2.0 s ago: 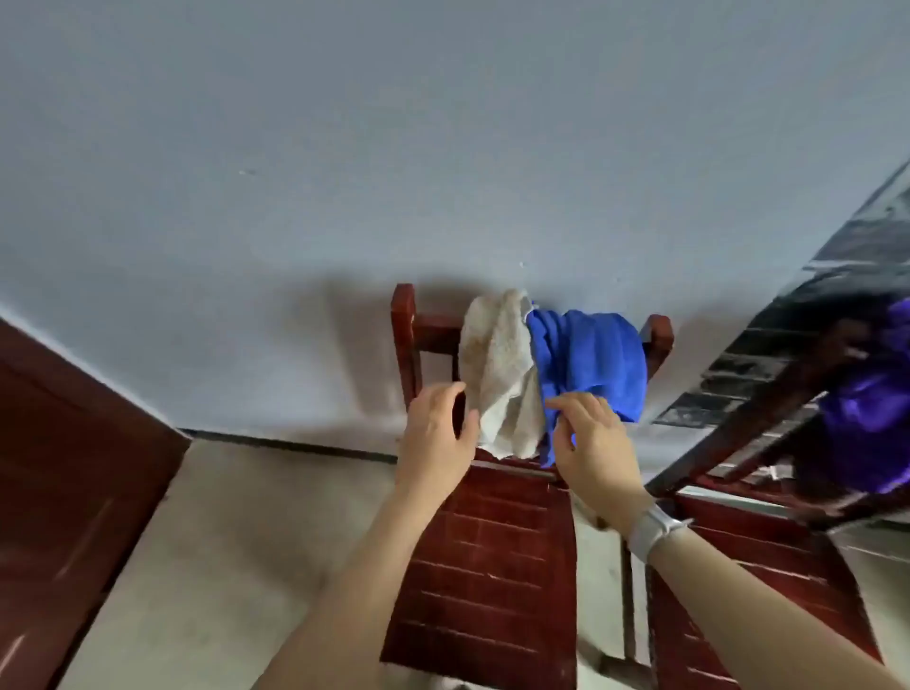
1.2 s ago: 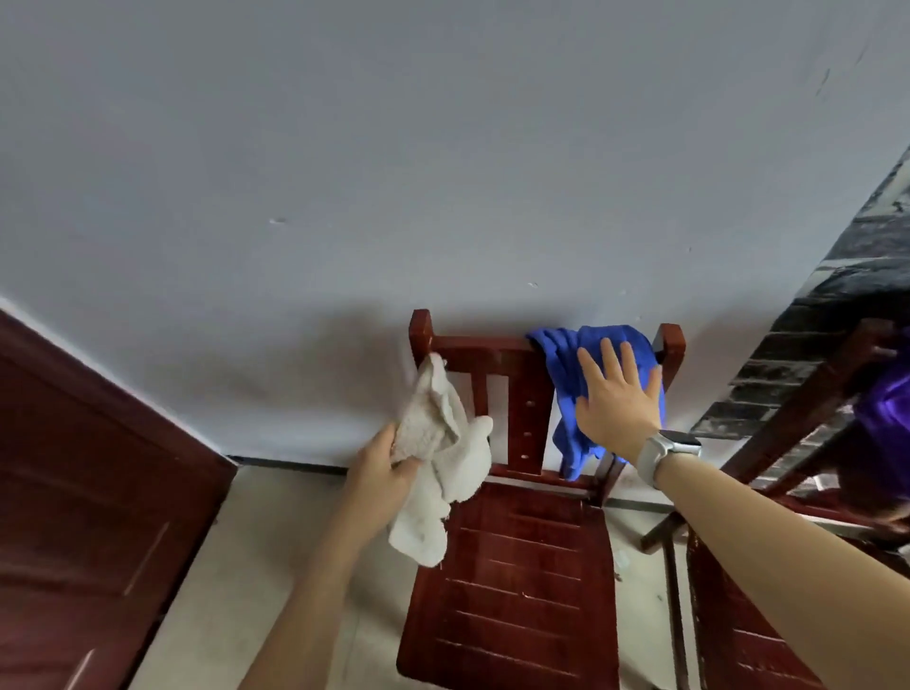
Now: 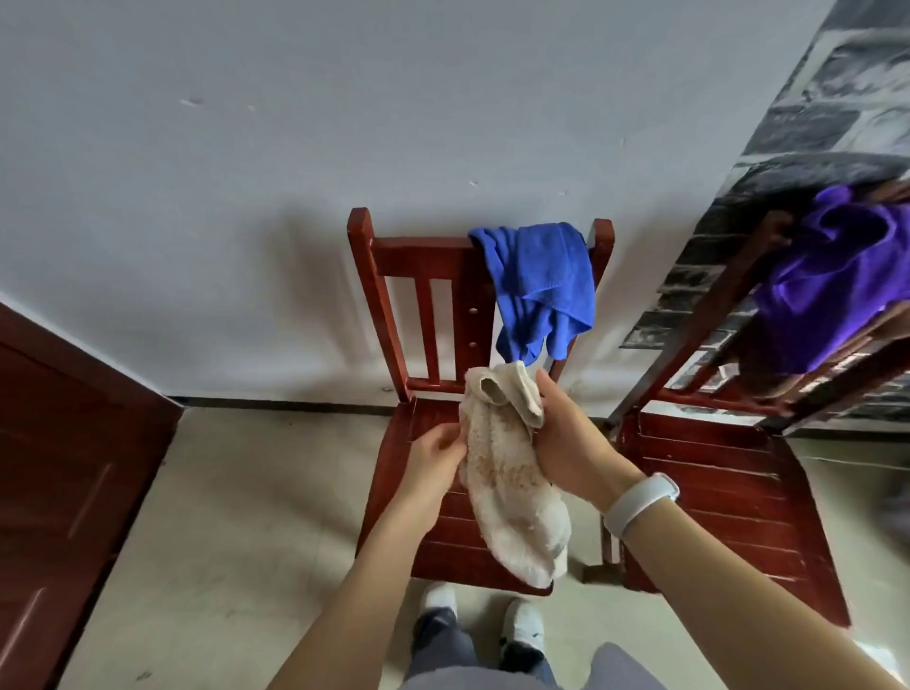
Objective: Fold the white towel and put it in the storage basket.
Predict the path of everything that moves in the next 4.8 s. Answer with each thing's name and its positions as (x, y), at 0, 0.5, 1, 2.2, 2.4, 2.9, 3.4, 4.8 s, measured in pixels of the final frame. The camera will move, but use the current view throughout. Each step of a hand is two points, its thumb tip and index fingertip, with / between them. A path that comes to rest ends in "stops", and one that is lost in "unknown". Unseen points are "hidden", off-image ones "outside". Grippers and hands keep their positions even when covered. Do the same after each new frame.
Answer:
white towel with orange leaf pattern: (509, 469) (483, 443) (445, 472) (488, 445) (489, 449) (471, 506) (451, 556) (467, 475)
left hand: (474, 425)/(478, 428) (414, 394)/(427, 400) (365, 414)/(387, 393) (391, 400)/(400, 390) (386, 405)/(389, 398) (375, 469)/(381, 458) (365, 503)/(358, 511) (407, 496)/(402, 499)
right hand: (527, 370)/(486, 385) (543, 429)/(543, 435) (639, 415)/(616, 429) (605, 429)/(597, 433) (604, 427)/(600, 434) (566, 523)/(564, 503) (566, 546)/(563, 543) (521, 527)/(529, 522)

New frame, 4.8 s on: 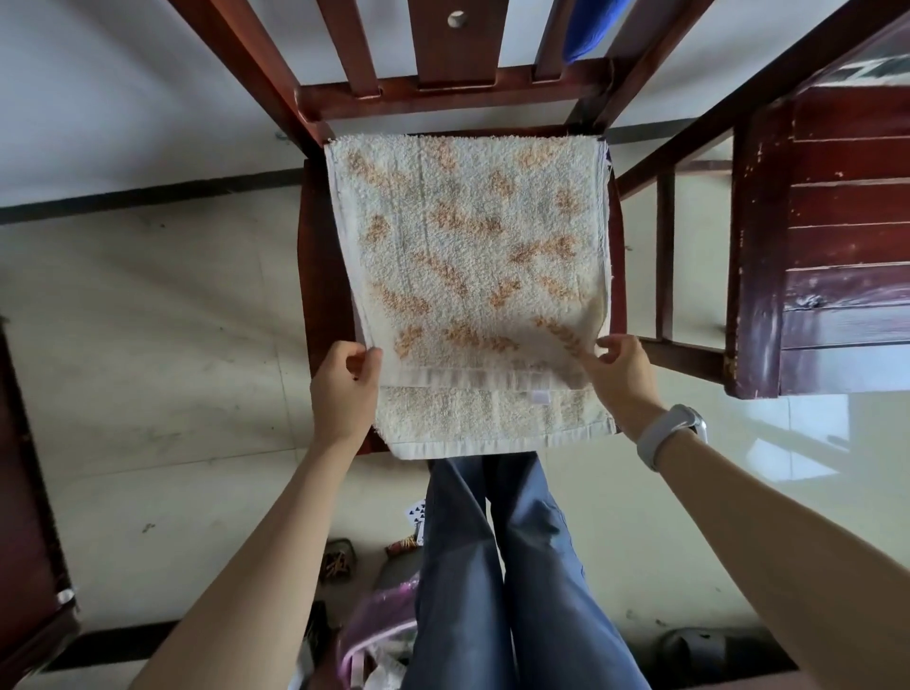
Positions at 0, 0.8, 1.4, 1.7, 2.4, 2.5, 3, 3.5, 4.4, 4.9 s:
white towel with orange leaf pattern: (476, 285) (480, 308) (486, 319) (487, 317) (557, 311) (568, 331) (565, 434) (590, 481) (612, 543) (534, 559)
left hand: (374, 346)/(368, 350) (381, 408)/(386, 409) (380, 433)/(381, 444) (345, 420)/(345, 426) (275, 406)/(269, 325) (254, 402)/(256, 339) (241, 443)/(225, 441) (246, 544)/(226, 530) (190, 643)/(233, 582) (220, 448)/(246, 421)
right hand: (581, 351)/(592, 341) (611, 414)/(609, 420) (620, 422)/(622, 439) (656, 399)/(653, 388) (871, 317)/(894, 209) outside outside outside outside (851, 417)/(817, 387)

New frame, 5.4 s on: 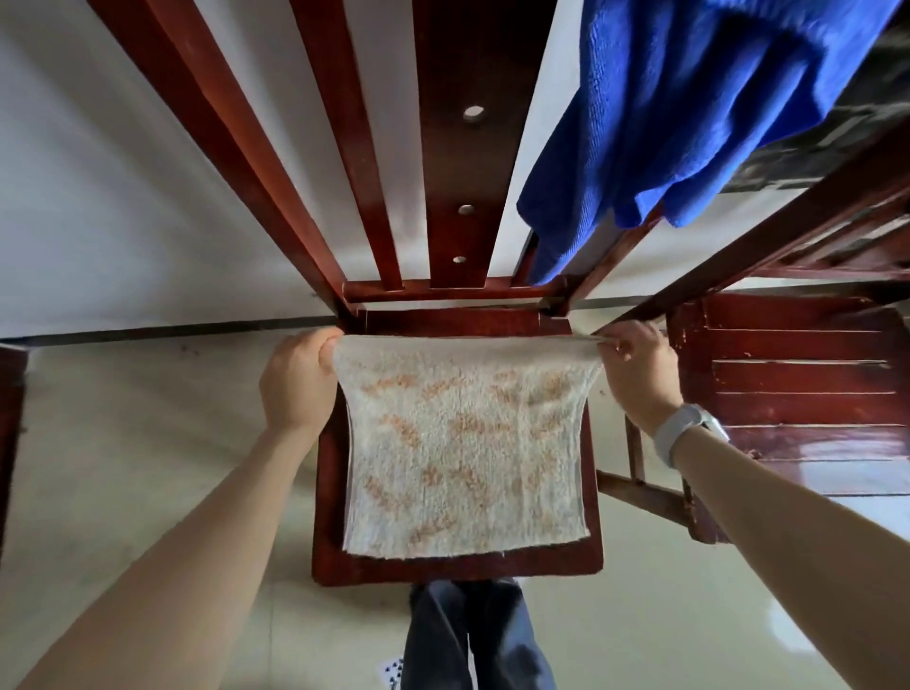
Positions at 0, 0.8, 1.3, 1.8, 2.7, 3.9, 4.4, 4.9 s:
white towel with orange leaf pattern: (466, 444) (465, 457) (466, 467) (464, 462) (462, 466) (403, 472) (398, 471) (400, 464)
left hand: (321, 333)/(330, 328) (347, 499)/(345, 504) (329, 545)/(339, 542) (452, 504)/(443, 426) (403, 513)/(392, 451) (366, 480)/(377, 483) (340, 490)/(346, 494) (390, 510)/(362, 438)
right hand: (610, 342)/(599, 334) (601, 494)/(597, 491) (591, 528)/(581, 516) (486, 497)/(488, 442) (567, 450)/(572, 464) (447, 427)/(431, 417) (386, 411)/(390, 396) (412, 497)/(408, 442)

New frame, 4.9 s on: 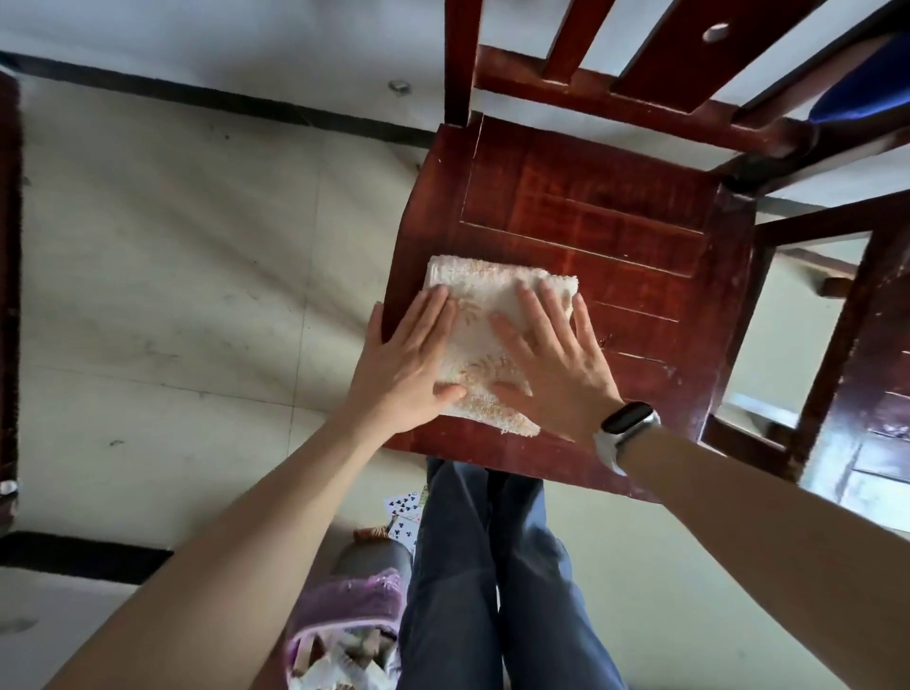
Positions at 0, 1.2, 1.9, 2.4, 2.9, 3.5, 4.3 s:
white towel with orange leaf pattern: (488, 339) (551, 359) (675, 443) outside outside outside outside
left hand: (463, 387)/(449, 295) (497, 331)/(470, 310) (664, 388)/(611, 338) outside outside outside outside
right hand: (494, 381)/(502, 315) (625, 365)/(633, 372) (759, 453)/(760, 450) outside outside outside outside

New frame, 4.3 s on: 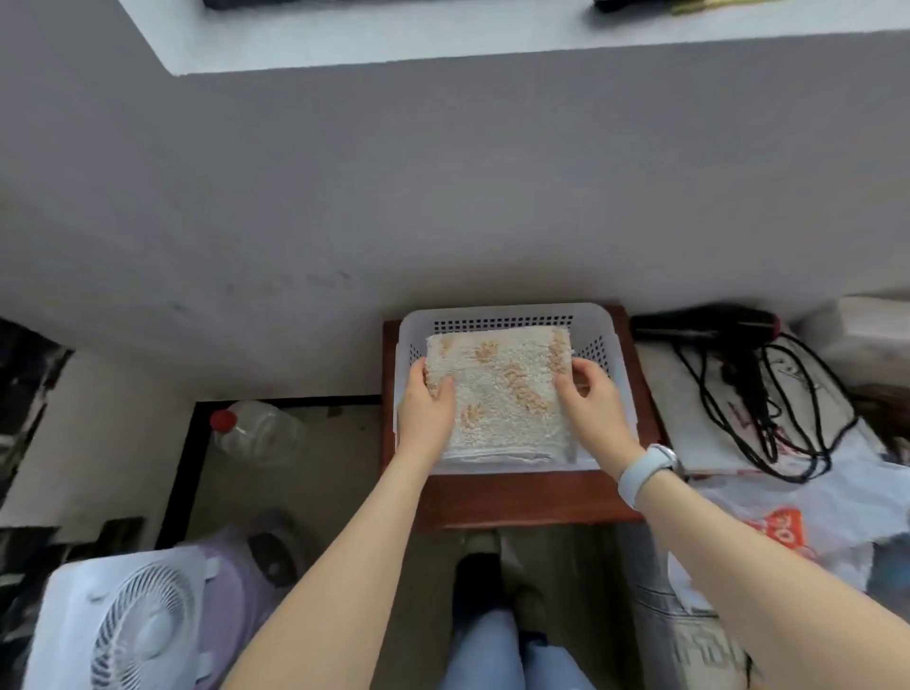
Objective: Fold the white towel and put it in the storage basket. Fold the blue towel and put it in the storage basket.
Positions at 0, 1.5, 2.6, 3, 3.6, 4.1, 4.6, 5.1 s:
white towel with orange leaf pattern: (500, 394) (479, 383) hidden hidden hidden hidden hidden hidden
left hand: (447, 373)/(422, 353) (432, 361)/(420, 338) unknown
right hand: (556, 371)/(557, 359) (512, 365)/(500, 349) unknown

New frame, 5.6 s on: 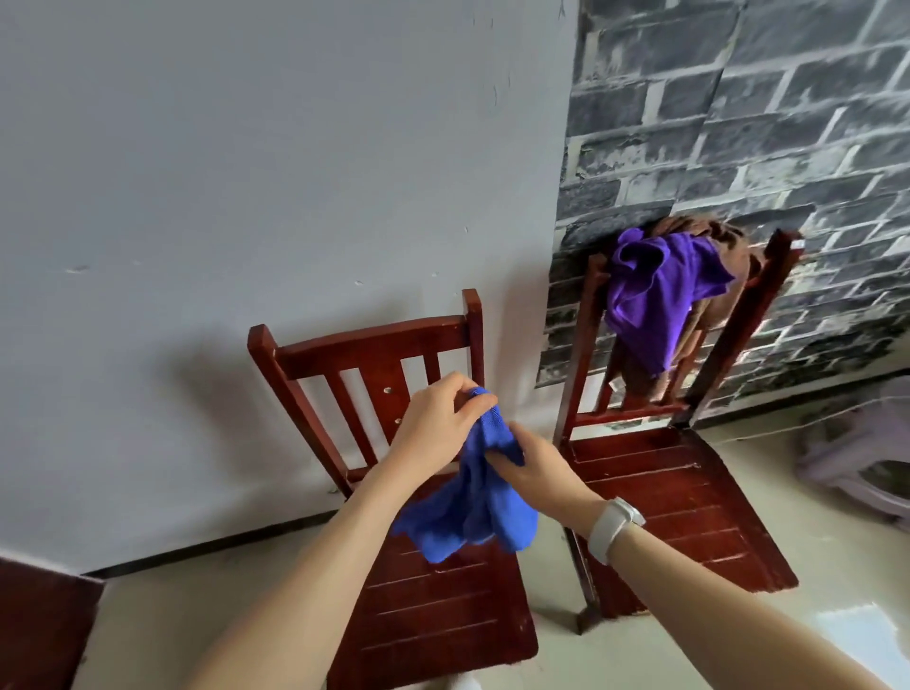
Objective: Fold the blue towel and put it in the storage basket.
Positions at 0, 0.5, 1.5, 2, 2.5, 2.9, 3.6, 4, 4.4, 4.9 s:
blue towel: (476, 491) (501, 442) (419, 477) (451, 447) (418, 458) (456, 449) (433, 460) (443, 449) (459, 449) (469, 458)
left hand: (490, 393)/(485, 401) (421, 372)/(431, 375) (386, 369)/(369, 338) (416, 383)/(429, 373) (370, 395)/(381, 387) (428, 424)/(422, 395) (434, 385)/(438, 377) (401, 384)/(406, 382) (400, 368)/(404, 372) (387, 397)/(391, 401)
right hand: (483, 453)/(485, 443) (500, 357)/(487, 357) (436, 422)/(433, 421) (497, 452)/(482, 443) (460, 426)/(451, 423) (438, 377)/(435, 383) (458, 414)/(458, 406) (460, 400)/(466, 402) (491, 401)/(472, 383) (495, 394)/(496, 389)

